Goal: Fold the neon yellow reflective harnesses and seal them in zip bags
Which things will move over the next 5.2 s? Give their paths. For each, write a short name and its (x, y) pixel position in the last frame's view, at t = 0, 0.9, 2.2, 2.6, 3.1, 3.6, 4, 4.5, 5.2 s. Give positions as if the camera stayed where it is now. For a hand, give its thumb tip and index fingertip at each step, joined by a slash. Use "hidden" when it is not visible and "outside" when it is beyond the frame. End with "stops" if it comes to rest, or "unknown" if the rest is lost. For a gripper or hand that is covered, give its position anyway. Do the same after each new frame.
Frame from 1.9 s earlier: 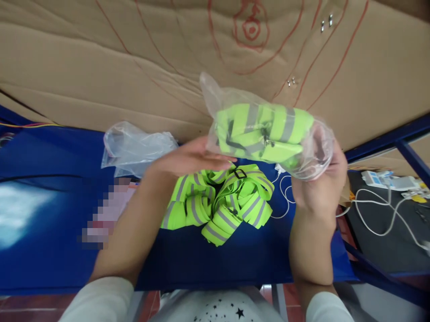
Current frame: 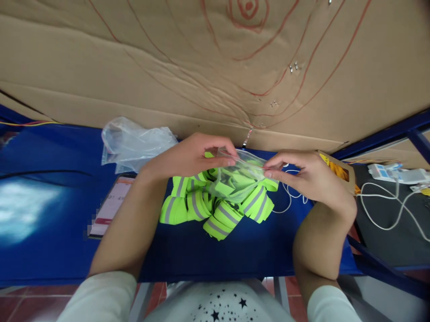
clear zip bag with folded neon harness: (237, 175) (232, 178) (232, 181) stops
left hand: (235, 162)/(237, 160) (238, 164)/(239, 157) (240, 166)/(239, 164) (235, 164)/(237, 163) (235, 160)/(232, 162) (227, 160)/(226, 163) (237, 163)/(235, 164) (242, 161)/(241, 162) (239, 162)/(241, 163)
right hand: (266, 174)/(265, 173) (264, 172)/(266, 172) (254, 173)/(254, 170) (247, 170)/(250, 169) (246, 167)/(248, 168) (247, 169)/(249, 170) (245, 169)/(248, 167) stops

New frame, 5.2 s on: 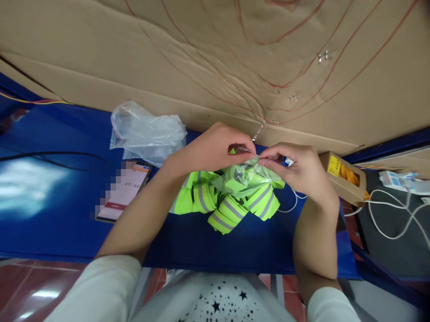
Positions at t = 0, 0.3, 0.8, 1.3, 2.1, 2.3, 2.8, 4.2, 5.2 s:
clear zip bag with folded neon harness: (242, 178) (242, 178) (242, 176) (241, 176) (238, 174) (237, 175) (238, 178) (248, 180) (234, 220)
left hand: (252, 157)/(253, 159) (252, 158)/(253, 161) (247, 153)/(248, 155) (249, 153)/(250, 155) (242, 155)/(243, 156) (242, 156)/(243, 156) (244, 159)/(247, 159) (253, 160)/(252, 161) (195, 273)/(197, 208)
right hand: (260, 163)/(259, 162) (260, 163)/(259, 164) (265, 161)/(264, 161) (260, 159)/(260, 160) (260, 163)/(258, 163) (261, 165)/(260, 164) (260, 165)/(259, 164) (258, 163)/(259, 163) (287, 211)/(282, 206)

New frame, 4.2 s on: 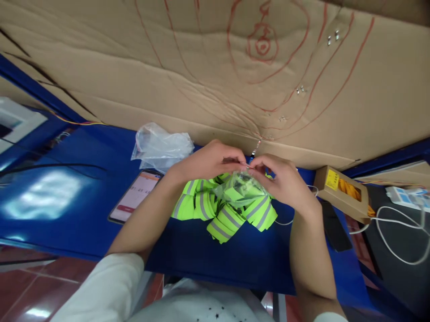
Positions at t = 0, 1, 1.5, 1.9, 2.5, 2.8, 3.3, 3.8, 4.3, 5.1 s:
clear zip bag with folded neon harness: (242, 187) (231, 216) (70, 137) (116, 150) stops
neon yellow reflective harness: (198, 201) (198, 201) (198, 201) (198, 201) (198, 201) (200, 196) (198, 200) (206, 221) (214, 227) (225, 219)
left hand: (246, 169)/(246, 171) (189, 263)/(195, 206) (91, 154)/(53, 153) (114, 153)/(97, 157) (212, 228)/(213, 211) (197, 218)/(204, 195) (189, 223)/(191, 203) (211, 255)/(220, 253) (230, 242)/(244, 222) (227, 215)/(237, 204)
right hand: (250, 172)/(251, 172) (272, 212)/(267, 208) (257, 228)/(250, 222) (250, 235)/(243, 231) (248, 233)/(240, 229) (253, 229)/(247, 224) (224, 246)/(214, 236) (225, 250)/(215, 238) (257, 252)/(241, 247) (250, 269)/(242, 262)

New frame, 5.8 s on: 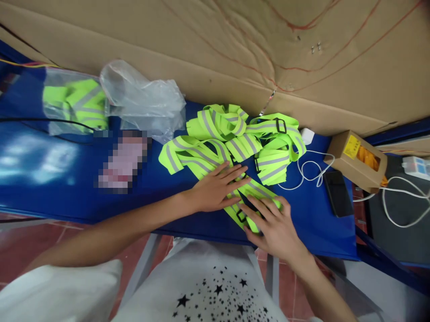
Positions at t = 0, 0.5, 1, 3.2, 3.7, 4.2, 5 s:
neon yellow reflective harness: (222, 179) (227, 183) (227, 184) hidden hidden (250, 224) (242, 219)
left hand: (238, 199)/(251, 180) (251, 210)/(265, 196) (250, 205)/(265, 196) unknown
right hand: (246, 223)/(240, 205) (268, 234)/(263, 223) (278, 231)/(275, 208) unknown

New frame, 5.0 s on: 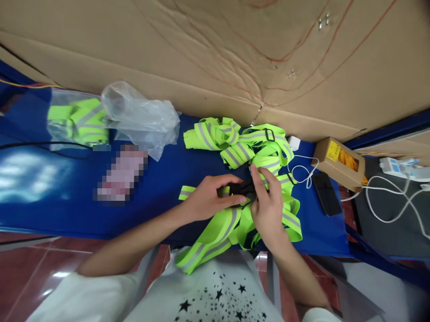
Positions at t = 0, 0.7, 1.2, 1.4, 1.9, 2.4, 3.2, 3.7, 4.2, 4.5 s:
neon yellow reflective harness: (239, 219) (231, 214) (232, 211) (242, 196) (241, 182) (243, 185) (252, 185) (248, 187) (263, 175) (253, 175)
left hand: (246, 199)/(245, 187) (235, 192)/(236, 186) (239, 165)/(250, 134) (270, 176)/(270, 114) (263, 153)/(261, 152) (263, 170)/(268, 154) (270, 195)/(277, 180) (267, 186)/(266, 176) (274, 197)/(272, 205) (273, 186)/(271, 197)
right hand: (267, 191)/(259, 164) (235, 207)/(246, 170) (255, 189)/(246, 192) (279, 153)/(268, 163) (265, 134)/(253, 127) (257, 159)/(268, 114) (260, 142)/(261, 132) (244, 163)/(244, 148) (286, 133)/(277, 159) (263, 139)/(254, 139)

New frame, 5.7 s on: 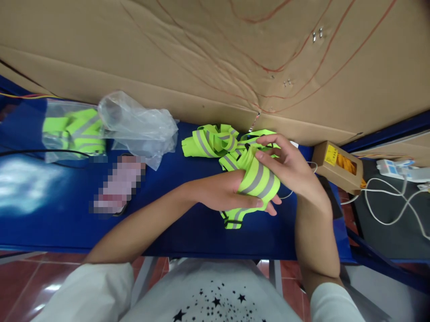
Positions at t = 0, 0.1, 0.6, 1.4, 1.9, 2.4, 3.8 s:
neon yellow reflective harness: (257, 182) (258, 185) (261, 181) (255, 186) (272, 177) (260, 182) (271, 177)
left hand: (268, 207)/(280, 213) (267, 208)/(279, 215) (271, 210)/(284, 208) (270, 194)/(274, 183) (273, 217)/(278, 209) (263, 218)/(274, 215) (269, 206)/(264, 216)
right hand: (255, 153)/(256, 145) (256, 155)/(254, 151) (258, 145)/(250, 143) (245, 163)/(251, 146) (267, 157)/(270, 156) (257, 144)/(239, 162) (286, 150)/(269, 153)

